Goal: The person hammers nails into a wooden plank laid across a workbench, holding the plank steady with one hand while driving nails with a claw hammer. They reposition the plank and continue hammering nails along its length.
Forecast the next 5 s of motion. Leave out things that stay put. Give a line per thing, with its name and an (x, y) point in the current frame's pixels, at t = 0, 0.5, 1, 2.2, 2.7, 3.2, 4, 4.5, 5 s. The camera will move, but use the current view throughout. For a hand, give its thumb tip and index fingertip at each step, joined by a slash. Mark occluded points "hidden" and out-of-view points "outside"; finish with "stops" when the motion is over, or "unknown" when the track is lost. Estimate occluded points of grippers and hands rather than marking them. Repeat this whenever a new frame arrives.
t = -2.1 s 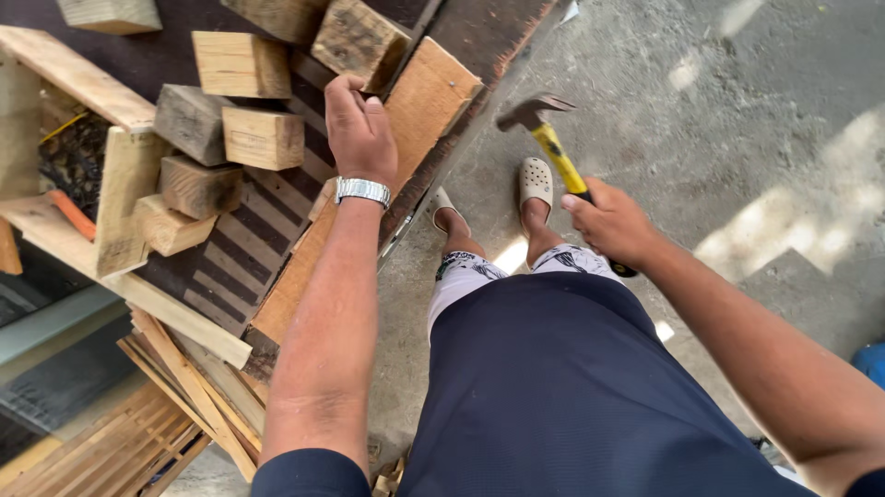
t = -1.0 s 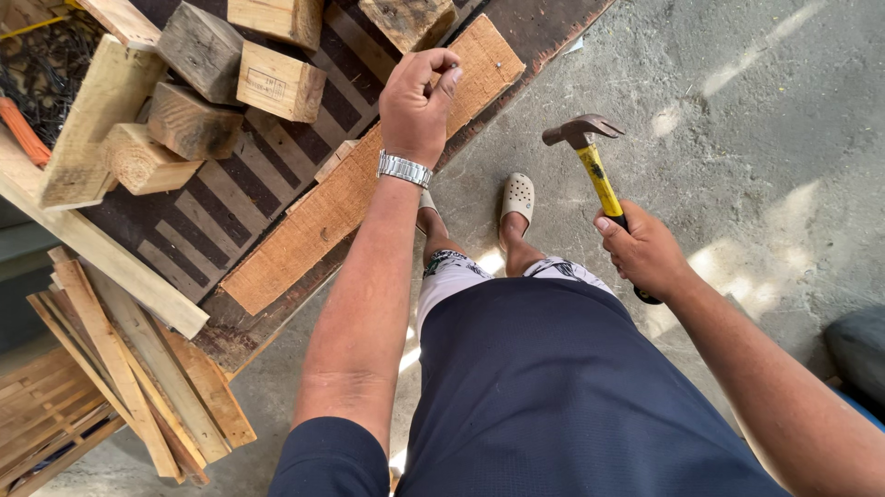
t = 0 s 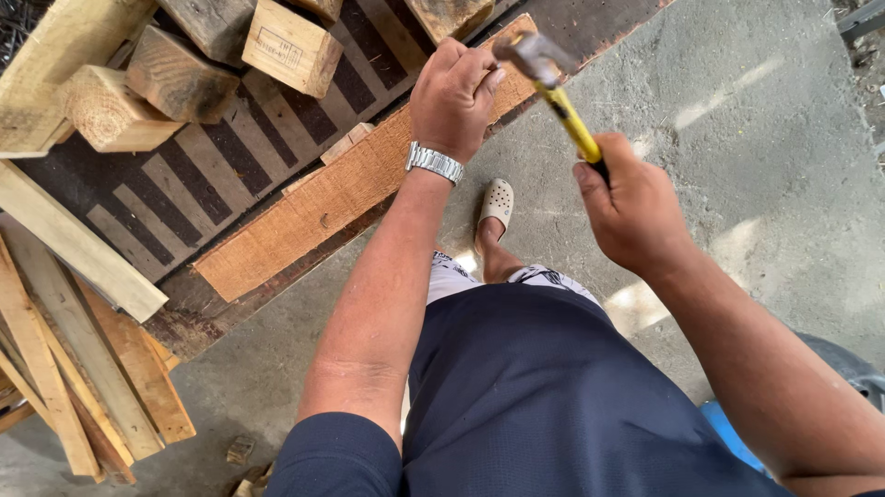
yellow-handled claw hammer: (570, 119) (587, 118) (616, 100) (616, 99) (688, 67) (765, 32) (734, 41) (744, 39) (756, 37)
rough orange-brown wooden plank: (366, 168) (366, 168) (366, 168) (389, 153) (393, 152) (403, 149) stops
single steel nail: (498, 66) (499, 63) (545, 30) stops
left hand: (502, 67)/(491, 67) (509, 60)/(497, 63) (439, 42)/(437, 30) (490, 71)/(478, 27) (490, 75)/(467, 51) (496, 75)/(472, 53) (521, 127)/(471, 56) (523, 124)/(477, 50) (524, 122)/(473, 57)
right hand: (579, 166)/(589, 155) (589, 161)/(600, 148) (629, 162)/(635, 152) (632, 158)/(634, 144) unknown

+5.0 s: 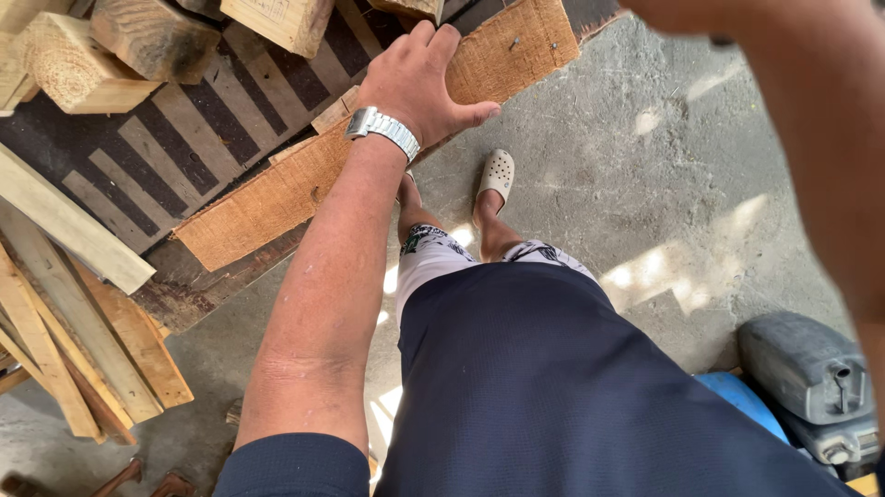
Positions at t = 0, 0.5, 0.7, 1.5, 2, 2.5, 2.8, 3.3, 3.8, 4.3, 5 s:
yellow-handled claw hammer: (722, 40) (625, 61) (586, 73) (814, 102) (575, 82) (583, 62) (567, 91) (587, 75) (562, 81) (599, 106) (477, 100)
rough orange-brown wooden plank: (378, 141) (379, 132) (373, 131) (376, 134) (379, 136) (374, 140) (377, 141) (376, 141) (378, 133) (395, 119) (414, 124)
left hand: (496, 116)/(445, 47) (495, 95)/(436, 27) (497, 96)/(439, 28) (502, 97)/(445, 32) (500, 102)/(443, 39) (502, 100)/(443, 32) (497, 104)/(437, 35) (491, 107)/(434, 36) (486, 89)/(433, 34) (358, 179)/(310, 115) (351, 215)/(310, 144)
right hand: (616, 4)/outside (639, 135)/(655, 102) (603, 120)/(614, 106) (687, 126)/(687, 112) (583, 122)/(604, 123) (606, 113)/(621, 115) (589, 128)/(602, 125) (588, 128)/(601, 118) (576, 128)/(593, 126) (580, 152)/(589, 158) (434, 134)/(458, 128)

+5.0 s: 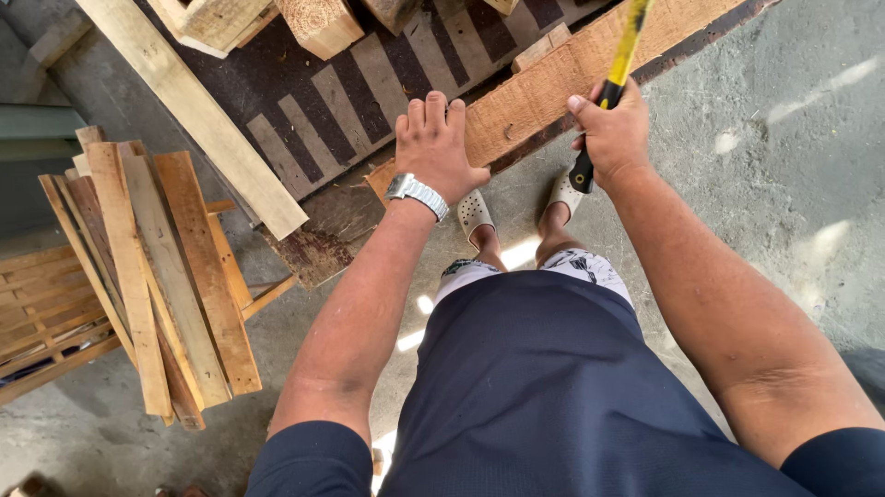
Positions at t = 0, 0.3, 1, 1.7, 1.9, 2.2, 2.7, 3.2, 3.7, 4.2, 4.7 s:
yellow-handled claw hammer: (622, 62) (637, 64) (566, 126) (559, 132) (556, 121) (552, 101) (558, 142) (559, 108) (596, 110) (578, 115) (560, 142)
rough orange-brown wooden plank: (556, 86) (549, 95) (569, 90) (575, 79) (575, 79) (578, 77) (580, 79) (579, 79) (580, 80) (581, 82) (579, 74)
left hand: (479, 176)/(454, 103) (456, 194)/(422, 127) (513, 168)/(474, 99) (512, 163)/(477, 95) (512, 167)/(480, 98) (515, 165)/(480, 111) (516, 169)/(485, 95) (514, 164)/(483, 97) (520, 170)/(487, 95) (527, 163)/(492, 92) (532, 159)/(497, 87)
right hand: (571, 98)/(596, 92) (589, 92)/(614, 88) (605, 171)/(603, 138) (617, 167)/(596, 130) (626, 139)/(604, 119) (650, 89)/(600, 80) (615, 157)/(591, 126) (586, 131)/(564, 121) (635, 137)/(609, 126) (572, 166)/(568, 147) (561, 208)/(548, 192)

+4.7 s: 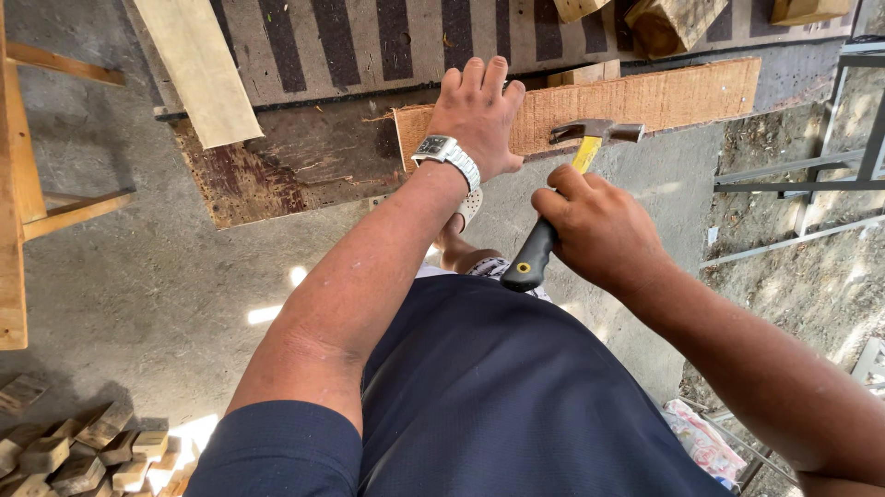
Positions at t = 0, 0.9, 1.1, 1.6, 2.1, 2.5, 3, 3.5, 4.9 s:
yellow-handled claw hammer: (578, 168) (566, 162) (539, 96) (606, 99) (576, 176) (598, 150) (621, 94) (616, 108) (598, 202)
left hand: (514, 170)/(511, 87) (512, 173)/(506, 94) (511, 174)/(508, 93) (510, 175)/(507, 94) (506, 176)/(504, 97) (503, 182)/(499, 98) (499, 180)/(500, 99) (503, 181)/(499, 105) (497, 178)/(495, 94)
right hand: (551, 228)/(549, 210) (532, 223)/(536, 202) (538, 132)/(539, 122) (604, 48)/(606, 70) (562, 234)/(557, 222) (576, 193)/(582, 181) (591, 89)/(597, 104) (612, 56)/(610, 79) (589, 222)/(593, 217)

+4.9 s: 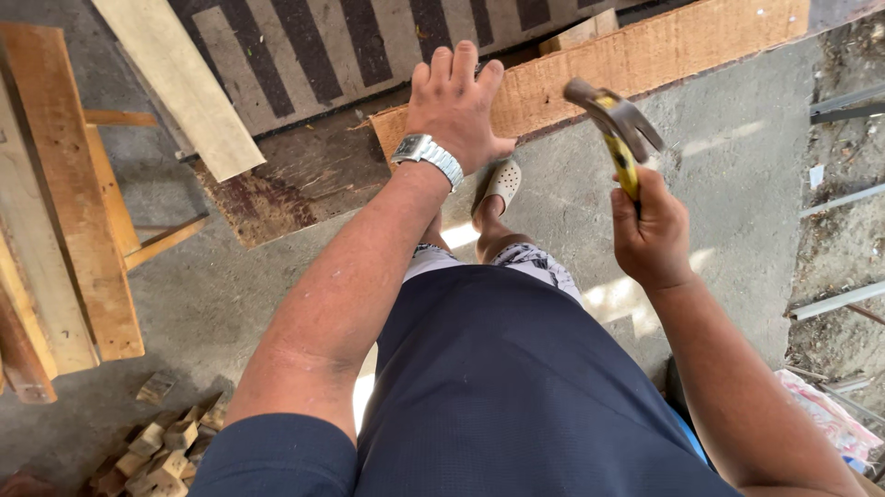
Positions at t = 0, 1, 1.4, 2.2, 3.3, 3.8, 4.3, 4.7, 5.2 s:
yellow-handled claw hammer: (624, 163) (610, 107) (627, 90) (627, 134) (631, 174) (619, 183) (592, 192) (643, 208) (602, 197)
rough orange-brown wooden plank: (595, 75) (595, 72) (596, 72) (597, 79) (592, 82) (593, 81) (573, 88) (565, 69) (533, 95)
left hand: (509, 154)/(492, 65) (508, 150)/(495, 63) (514, 149)/(499, 60) (510, 155)/(496, 68) (507, 154)/(496, 68) (502, 153)/(490, 67) (496, 154)/(486, 64) (508, 141)/(479, 50) (498, 118)/(469, 143)
right hand: (615, 187)/(620, 180) (630, 140)/(643, 133) (663, 110)/(679, 100) (647, 158)/(654, 138) (631, 183)/(636, 168) (614, 204)/(620, 187) (587, 224)/(584, 202) (624, 246)/(631, 209) (581, 243)/(617, 190)

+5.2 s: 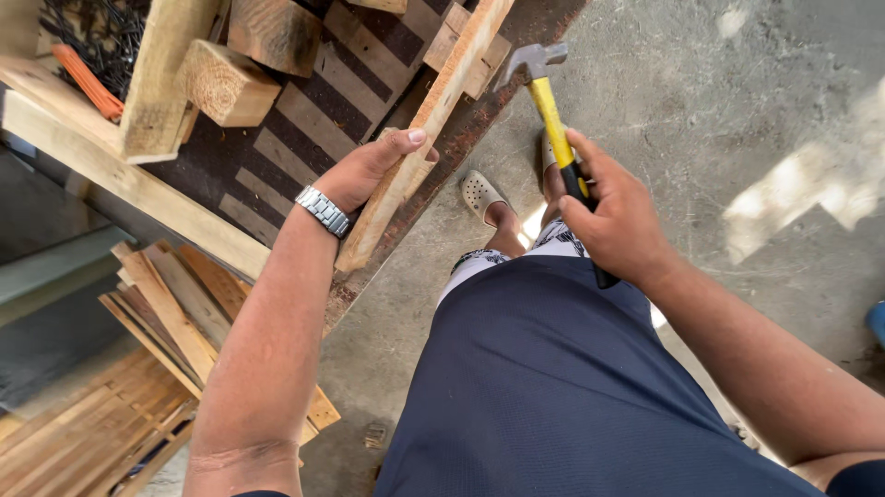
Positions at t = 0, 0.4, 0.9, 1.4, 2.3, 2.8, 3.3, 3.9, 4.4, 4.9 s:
yellow-handled claw hammer: (559, 142) (568, 138) (546, 114) (481, 81) (427, 63) (508, 51) (622, 34) (648, 99) outside outside
rough orange-brown wooden plank: (442, 97) (457, 84) (472, 83) (493, 46) (494, 25) (476, 61) (495, 36) (488, 21) (471, 54) (473, 55)
left hand: (419, 138)/(431, 161) (439, 168)/(402, 133) (451, 166)/(398, 103) (464, 146)/(403, 86) (471, 143)/(406, 88) (460, 157)/(395, 107) (454, 161)/(395, 116) (427, 167)/(337, 120) (406, 191)/(341, 151) (410, 202)/(346, 171)
right hand: (564, 198)/(572, 126) (572, 202)/(579, 138) (577, 187)/(559, 127) (468, 113)/(471, 82) (412, 60)/(435, 66) unknown

